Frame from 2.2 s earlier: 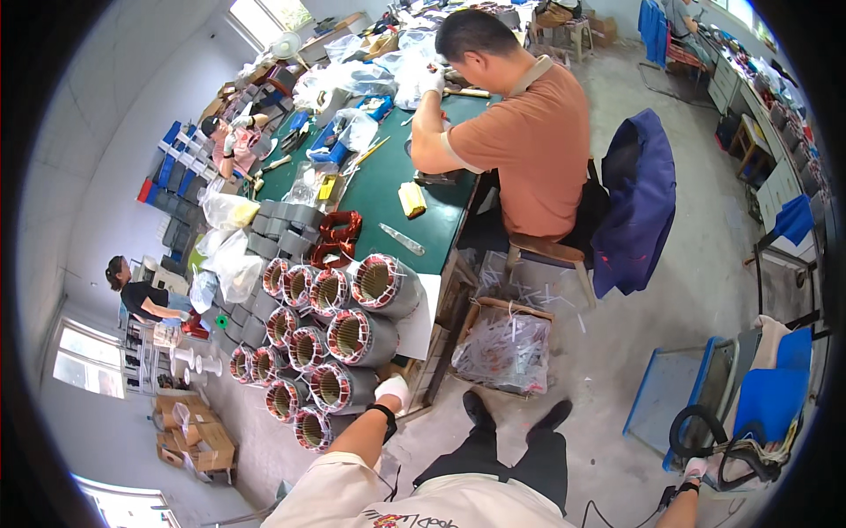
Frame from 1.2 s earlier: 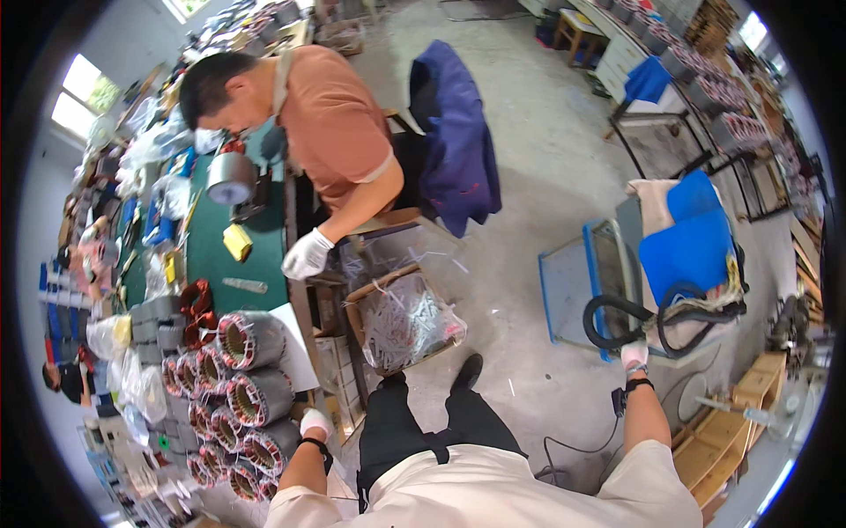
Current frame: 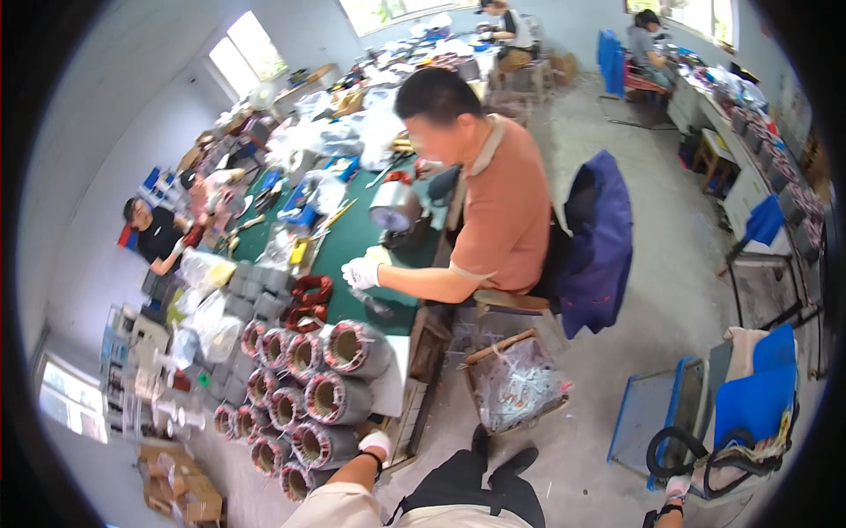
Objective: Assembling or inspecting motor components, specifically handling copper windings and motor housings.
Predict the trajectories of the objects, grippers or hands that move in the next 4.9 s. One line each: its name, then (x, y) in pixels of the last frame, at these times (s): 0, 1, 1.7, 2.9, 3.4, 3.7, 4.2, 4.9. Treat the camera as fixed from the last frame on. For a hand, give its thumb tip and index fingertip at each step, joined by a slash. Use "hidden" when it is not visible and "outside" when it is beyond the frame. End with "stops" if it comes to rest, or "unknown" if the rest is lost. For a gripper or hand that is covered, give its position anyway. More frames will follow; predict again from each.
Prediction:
tester cart with blue covers: (724, 409) (721, 417) (714, 401) (729, 419) (723, 424) (720, 418) (724, 422) (720, 428)
left hand: (386, 440)/(383, 437) (389, 433)/(387, 433) (388, 430)/(389, 433) (400, 391)/(390, 383) (386, 392)/(381, 391) (383, 393)/(379, 394) (380, 391)/(377, 388) (372, 400)/(365, 400)
right hand: (671, 478)/(673, 478) (679, 459)/(681, 461) (670, 420)/(672, 420) (666, 497)/(667, 496) (653, 502)/(654, 504) (660, 491)/(661, 491) (660, 491)/(662, 490) (649, 502)/(648, 503)

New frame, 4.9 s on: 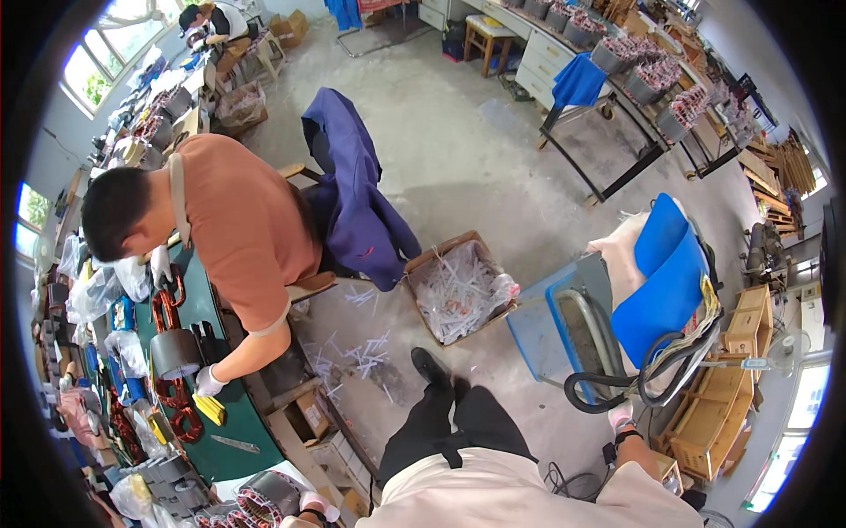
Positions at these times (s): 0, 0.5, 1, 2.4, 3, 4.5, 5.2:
tester cart with blue covers: (628, 304) (623, 305) (627, 290) (553, 335) (527, 354) (488, 359) (473, 371)
left hand: (320, 503)/(316, 505) (326, 453)/(321, 454) (334, 450)/(327, 450) outside/(373, 525) outside (228, 499)/(231, 495) (248, 486)/(248, 484)
right hand: (607, 402)/(606, 401) (599, 408)/(599, 404) (606, 409)/(608, 406) (527, 395)/(528, 393) (474, 403)/(475, 405) (419, 436)/(425, 445) (412, 436)/(418, 445)

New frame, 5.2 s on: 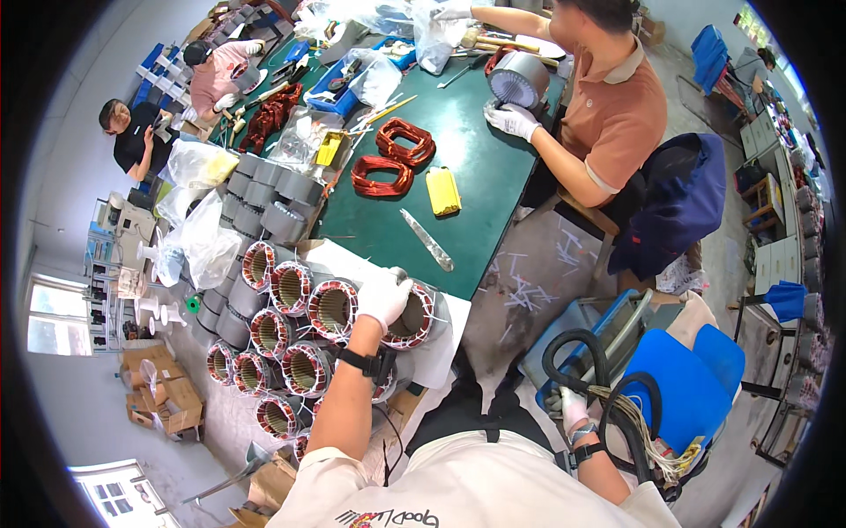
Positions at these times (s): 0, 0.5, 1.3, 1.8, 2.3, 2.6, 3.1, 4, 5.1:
board with yellow and red test clips: (689, 455) (689, 455) (689, 455) (689, 455) (689, 455) (689, 455) (689, 455) (689, 455) (676, 467)
left hand: (406, 282)/(399, 279) (351, 276)/(354, 272) (334, 273)/(344, 274) (351, 286)/(346, 278) (351, 285)/(345, 276) (360, 252)/(367, 256) (430, 325)/(420, 303) (407, 313)/(401, 304) (640, 492)/(648, 484)
right hand: (562, 383)/(553, 393) (562, 381)/(554, 391) (564, 380)/(557, 390) (563, 380)/(557, 388) (564, 380)/(556, 389) (560, 377)/(553, 386) (554, 378)/(550, 388) (585, 432)/(578, 421) (664, 480)/(667, 464)

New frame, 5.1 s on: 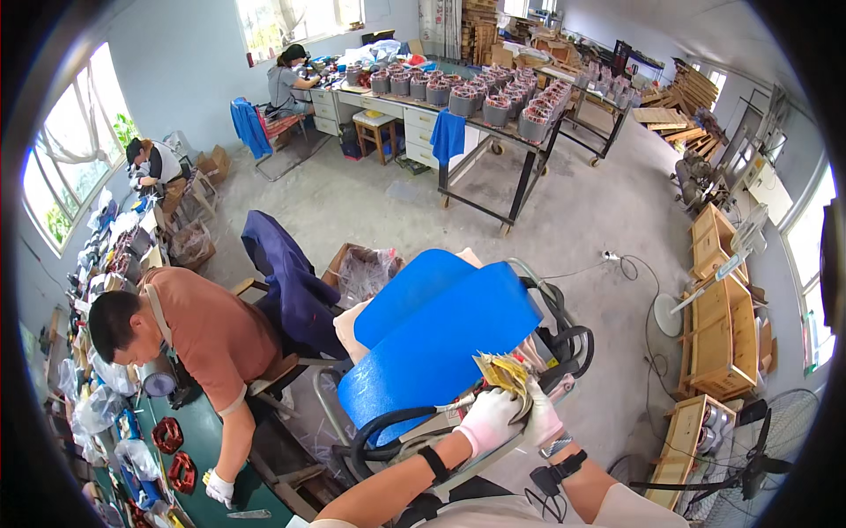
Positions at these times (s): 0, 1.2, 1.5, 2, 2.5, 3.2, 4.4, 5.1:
board with yellow and red test clips: (504, 375) (438, 440) (448, 444) (417, 461) (331, 498) (358, 490) (325, 465) (302, 517)
black corrugated cable with red-tipped probe: (383, 421) (383, 421) (383, 421) (417, 354) (346, 491) (376, 441) (361, 510) outside
left hand: (521, 419)/(516, 408) (482, 396)/(488, 384) (512, 376)/(516, 363) (425, 354)/(427, 349) (331, 493)/(331, 491) (366, 452)/(368, 455) (334, 509)/(334, 508) outside
right hand: (526, 379)/(509, 373) (489, 442)/(451, 417) (495, 454)/(449, 428) (466, 463)/(409, 437) (369, 496)/(342, 473) (395, 495)/(378, 471) (343, 487)/(324, 452) (292, 514)/(285, 491)

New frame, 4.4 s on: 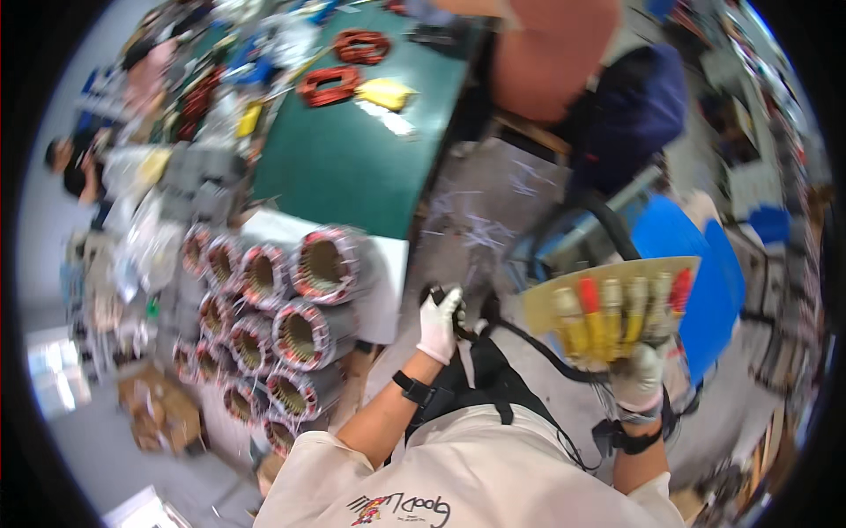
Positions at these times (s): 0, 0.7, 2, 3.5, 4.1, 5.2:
board with yellow and red test clips: (611, 306) (489, 299) (448, 271) (438, 281) (440, 301) (402, 254)
black corrugated cable with red-tipped probe: (463, 314) (409, 324) (409, 324) hidden hidden hidden
left hand: (456, 290)/(454, 286) (354, 283)/(330, 260) (345, 274)/(329, 257) (363, 269)/(370, 263) (394, 281)/(400, 267) (360, 260)/(360, 250)
right hand: (617, 355)/(618, 292) (533, 306)/(523, 258) (483, 265)/(479, 242) (469, 244)/(462, 230) (451, 252)/(445, 254) (415, 240)/(424, 200)

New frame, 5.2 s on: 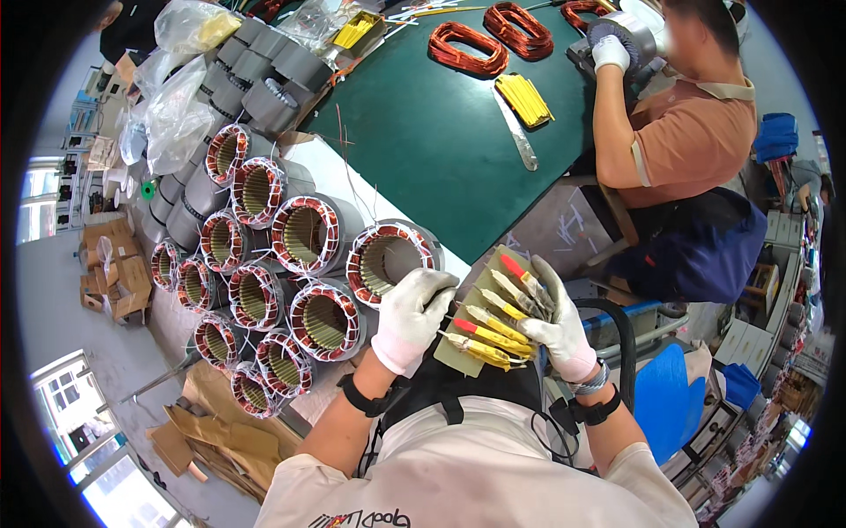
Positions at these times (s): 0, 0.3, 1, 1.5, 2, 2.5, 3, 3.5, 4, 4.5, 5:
board with yellow and red test clips: (493, 313) (491, 315) (486, 312) (494, 297) (498, 303) (497, 306) (495, 313) (493, 315) (474, 297) (482, 301) (483, 300)
left hand: (444, 291)/(448, 280) (445, 297)/(450, 290) (436, 322)/(439, 307) (462, 345)/(475, 344) (412, 306)/(418, 291) (437, 316)/(438, 306) (439, 338)/(439, 319) (455, 357)/(471, 343) (376, 245)/(374, 233) (348, 224)/(351, 221) (364, 248)/(355, 228)
right hand: (524, 323)/(533, 262) (521, 322)/(535, 264) (519, 324)/(530, 260) (522, 364)/(525, 359) (498, 345)/(491, 310) (500, 348)/(493, 313) (500, 358)/(491, 319) (548, 329)/(542, 300) (515, 309)/(501, 275) (524, 309)/(507, 278) (523, 298)/(508, 273)

